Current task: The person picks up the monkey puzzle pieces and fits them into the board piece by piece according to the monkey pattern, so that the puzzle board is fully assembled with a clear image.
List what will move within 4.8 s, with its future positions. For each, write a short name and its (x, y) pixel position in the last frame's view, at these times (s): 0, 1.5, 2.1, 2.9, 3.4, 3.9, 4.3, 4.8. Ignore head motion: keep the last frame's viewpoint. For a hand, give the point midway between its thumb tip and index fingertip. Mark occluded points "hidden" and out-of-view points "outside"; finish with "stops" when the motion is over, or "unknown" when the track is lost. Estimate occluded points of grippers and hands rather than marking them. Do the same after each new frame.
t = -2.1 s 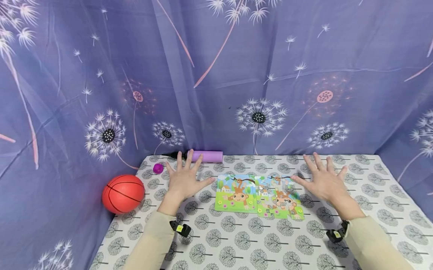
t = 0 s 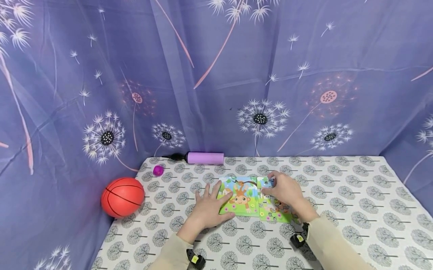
sky-blue corner puzzle piece with leaves: (265, 183) (253, 183) (233, 182) (227, 183) stops
right hand: (267, 184) (259, 179) (240, 180) (233, 180) (238, 178) (257, 176) (273, 176) (277, 182)

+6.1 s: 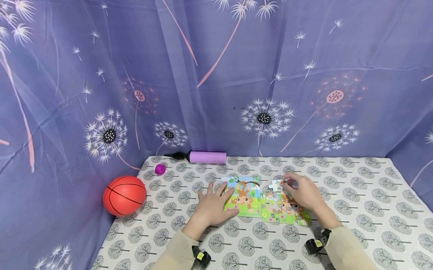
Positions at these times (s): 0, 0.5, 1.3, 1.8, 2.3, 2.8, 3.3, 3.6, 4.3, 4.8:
puzzle piece with monkey tail on branch: (276, 185) (276, 184) (249, 185) (241, 184) stops
right hand: (284, 182) (286, 180) (256, 180) (248, 182) (248, 182) (256, 180) (279, 177) (293, 180) (295, 184) (300, 179)

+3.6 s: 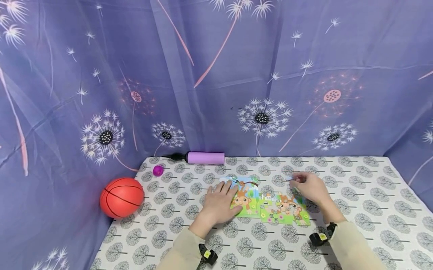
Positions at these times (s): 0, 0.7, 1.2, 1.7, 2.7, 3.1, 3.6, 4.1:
sky-blue corner puzzle piece with curved branch: (292, 184) (292, 184) (293, 182) (292, 181) (256, 184) (251, 183) stops
left hand: (243, 196) (250, 200) (250, 201) unknown
right hand: (291, 180) (293, 184) (298, 179) (299, 177) (263, 181) (257, 181) stops

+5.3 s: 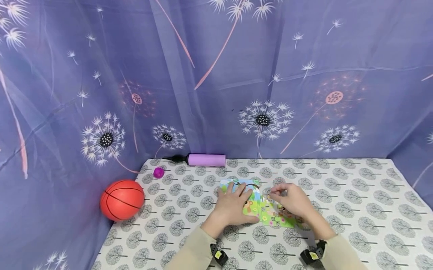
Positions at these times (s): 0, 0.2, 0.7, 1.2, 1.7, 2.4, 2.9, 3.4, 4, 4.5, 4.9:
puzzle piece with white fence: (268, 200) (270, 200) (270, 201) (270, 201) (268, 201) (260, 195) (233, 197) (228, 197) stops
right hand: (271, 194) (272, 201) (271, 203) (272, 204) (274, 203) (266, 193) (241, 194) (234, 194) (243, 193) (272, 190) (285, 199)

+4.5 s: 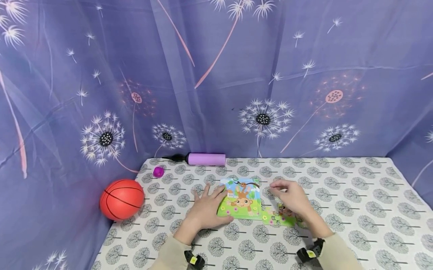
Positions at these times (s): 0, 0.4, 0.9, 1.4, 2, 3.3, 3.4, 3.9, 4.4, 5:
puzzle piece with monkey face: (282, 205) (282, 205) (285, 201) (284, 201) (282, 200) (255, 197) (250, 197) (241, 196) stops
right hand: (272, 189) (285, 198) (286, 204) (286, 205) (285, 199) (260, 192) (256, 192) (245, 192) (243, 192) (247, 192)

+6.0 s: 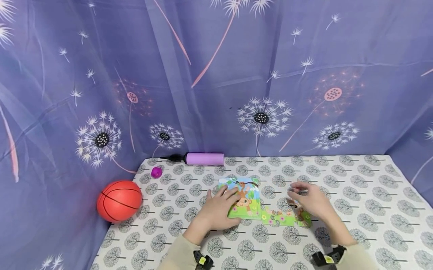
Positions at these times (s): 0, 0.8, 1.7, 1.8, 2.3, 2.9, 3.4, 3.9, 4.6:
puzzle piece with monkey ear and green tree: (297, 202) (299, 201) (298, 200) (297, 200) (288, 196) (260, 195) (251, 194) stops
right hand: (290, 190) (301, 202) (303, 198) (303, 196) (295, 191) (267, 189) (256, 192) (258, 192) (270, 214)

